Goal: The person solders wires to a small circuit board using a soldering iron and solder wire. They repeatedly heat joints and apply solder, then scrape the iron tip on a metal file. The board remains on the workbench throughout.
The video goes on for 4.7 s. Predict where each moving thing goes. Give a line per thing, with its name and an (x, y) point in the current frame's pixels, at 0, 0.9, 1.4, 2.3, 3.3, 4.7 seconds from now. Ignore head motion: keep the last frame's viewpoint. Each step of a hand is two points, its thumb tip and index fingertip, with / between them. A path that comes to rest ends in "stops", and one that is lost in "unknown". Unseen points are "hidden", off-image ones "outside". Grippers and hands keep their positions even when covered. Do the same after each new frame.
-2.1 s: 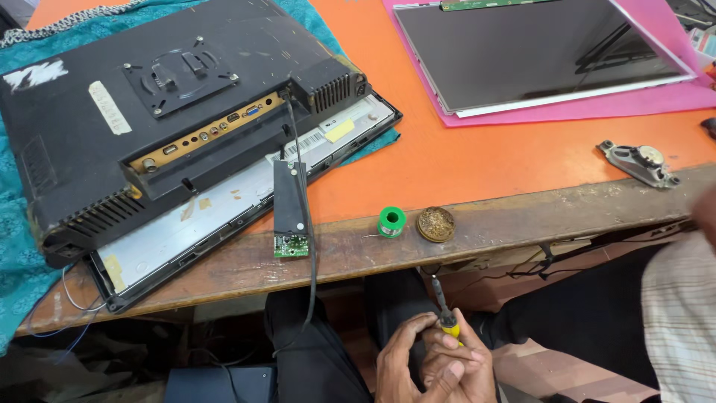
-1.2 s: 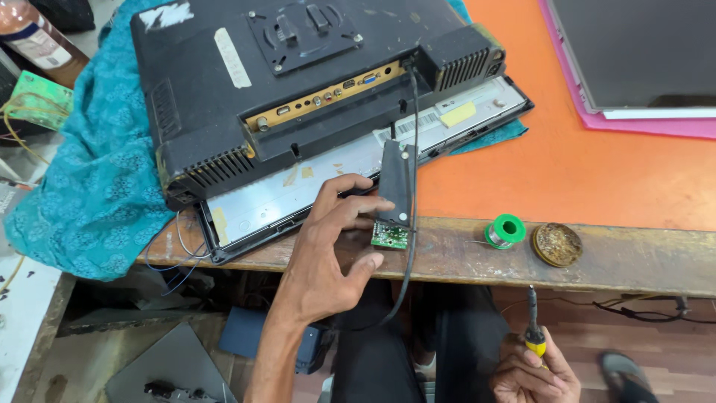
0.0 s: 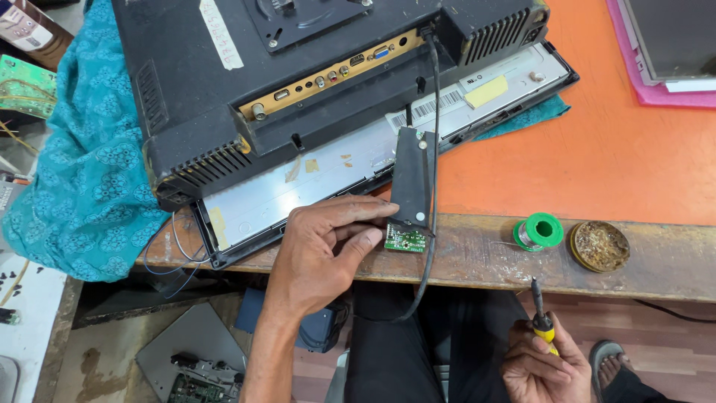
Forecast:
yellow-handled soldering iron: (543, 322) (539, 320) (503, 312) (496, 303) (482, 307) (496, 296)
left hand: (378, 234)/(391, 206) (390, 251)/(390, 219) (388, 249)/(395, 216) (387, 245)/(392, 213) (385, 237)/(391, 202) (381, 240)/(388, 202)
right hand: (555, 316)/(545, 327) (552, 311)/(544, 325) (523, 305)/(512, 330) (517, 298)/(509, 329) (508, 308)/(494, 329) (520, 298)/(504, 314)

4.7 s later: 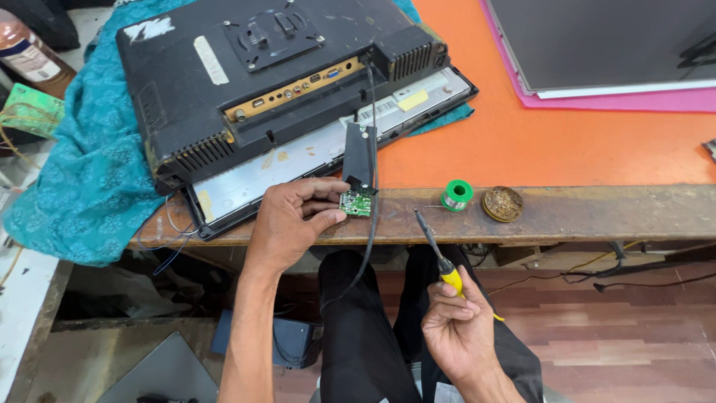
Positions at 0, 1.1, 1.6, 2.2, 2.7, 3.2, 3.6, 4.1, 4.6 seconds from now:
yellow-handled soldering iron: (445, 266) (437, 271) (414, 280) (413, 267) (398, 269) (404, 288) (397, 285) stops
left hand: (344, 216)/(348, 184) (336, 220)/(326, 195) (438, 311)/(418, 275) (415, 284)/(420, 275) (398, 282)/(414, 290) (401, 292)/(415, 309) (393, 290)/(409, 295) (390, 287)/(405, 286) (391, 289)/(407, 287)
right hand: (465, 267)/(452, 278) (454, 272)/(442, 280) (443, 286)/(411, 297) (415, 318)/(386, 313) (432, 297)/(433, 276) (413, 314)/(413, 289) (403, 318)/(406, 289) stops

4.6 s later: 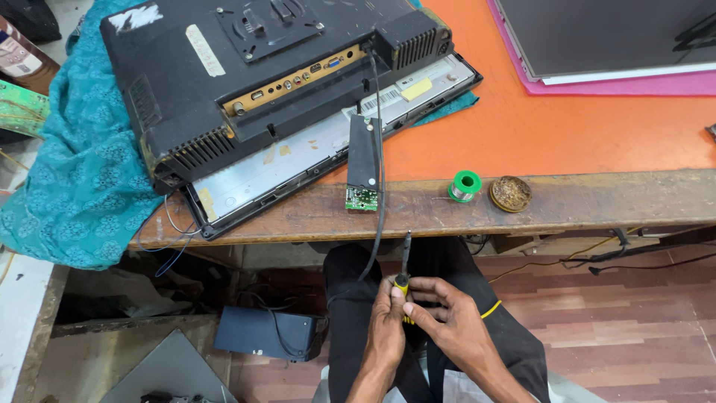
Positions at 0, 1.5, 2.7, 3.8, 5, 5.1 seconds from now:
left hand: (397, 282)/(411, 279) (404, 290)/(421, 303) (407, 274)/(420, 273) (405, 274)/(418, 277) (404, 286)/(423, 298) (404, 286)/(423, 298)
right hand: (408, 306)/(410, 284) (420, 300)/(421, 295) (459, 266)/(468, 276) (473, 259)/(491, 241) (454, 278)/(463, 243) (457, 278)/(465, 243)

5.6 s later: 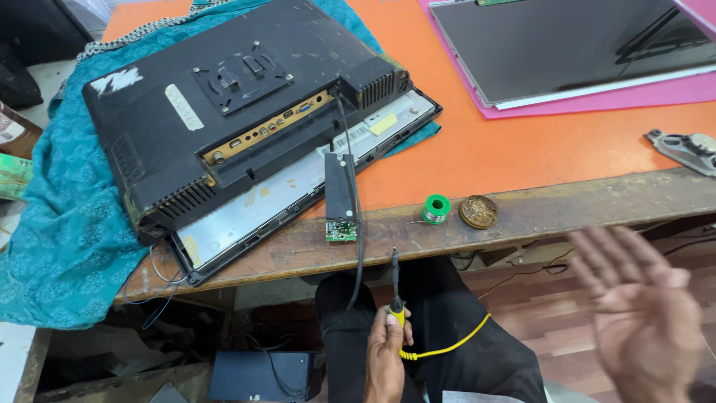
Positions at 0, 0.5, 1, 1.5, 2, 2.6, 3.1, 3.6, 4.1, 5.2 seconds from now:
flat metal file: hidden hidden outside outside (623, 344) (514, 345) (428, 316) (438, 307) (436, 321) (439, 300)
left hand: (392, 311)/(410, 317) (380, 310)/(397, 308) (401, 279)/(412, 274) (384, 311)/(399, 309) (388, 303)/(406, 307) (391, 306)/(403, 303) (392, 304)/(403, 300) (391, 304)/(403, 297) (386, 298)/(398, 293) (385, 300)/(398, 295)
right hand: (673, 270)/(619, 233) outside outside outside (657, 364)/(658, 355) (504, 377)/(484, 370) (438, 321)/(407, 321) (433, 302)/(415, 326) (439, 320)/(425, 347) (445, 306)/(433, 333)

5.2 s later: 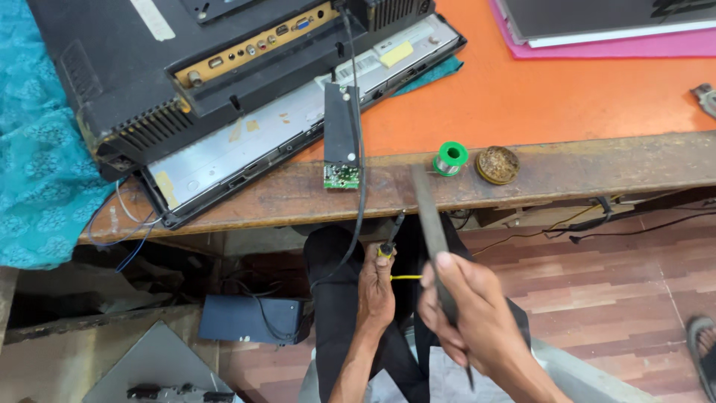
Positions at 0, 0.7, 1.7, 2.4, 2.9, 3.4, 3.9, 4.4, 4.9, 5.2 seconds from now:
flat metal file: (440, 257) (420, 245) (439, 266) (432, 250) (446, 269) (426, 254) (435, 243) (440, 263) (428, 268) (442, 262)
right hand: (446, 263)/(430, 289) (428, 252)/(413, 277) (435, 269)/(421, 296) (437, 254)/(424, 282) (445, 262)/(433, 293) (435, 246)/(420, 279) (442, 248)/(429, 276) (436, 257)/(422, 288) (432, 266)/(420, 294) (441, 265)/(428, 291)

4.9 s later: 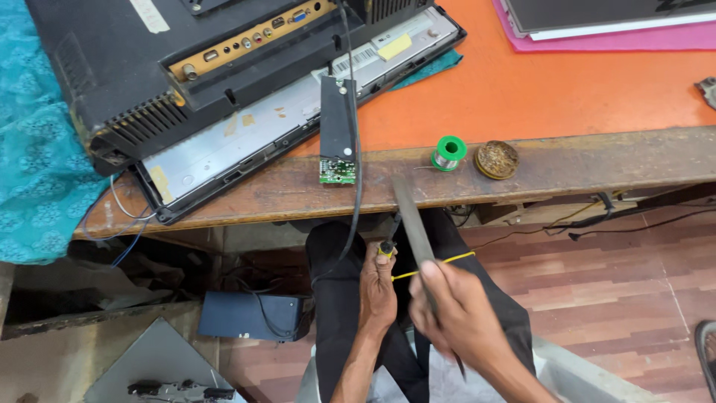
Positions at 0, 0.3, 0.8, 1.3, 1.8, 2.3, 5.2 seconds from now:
flat metal file: (426, 265) (441, 260) (427, 267) (429, 229) (444, 255) (476, 249) hidden
left hand: (382, 253)/(394, 246) (384, 255)/(400, 251) (385, 254)/(399, 248) (378, 247)/(391, 241) (378, 244)/(389, 240) (371, 252)/(397, 275) (402, 228)/(404, 227)
right hand: (431, 263)/(419, 291) (440, 262)/(427, 288) (432, 260)/(420, 290) (431, 231)/(418, 259) (441, 247)/(426, 279) (485, 259)/(466, 284) outside

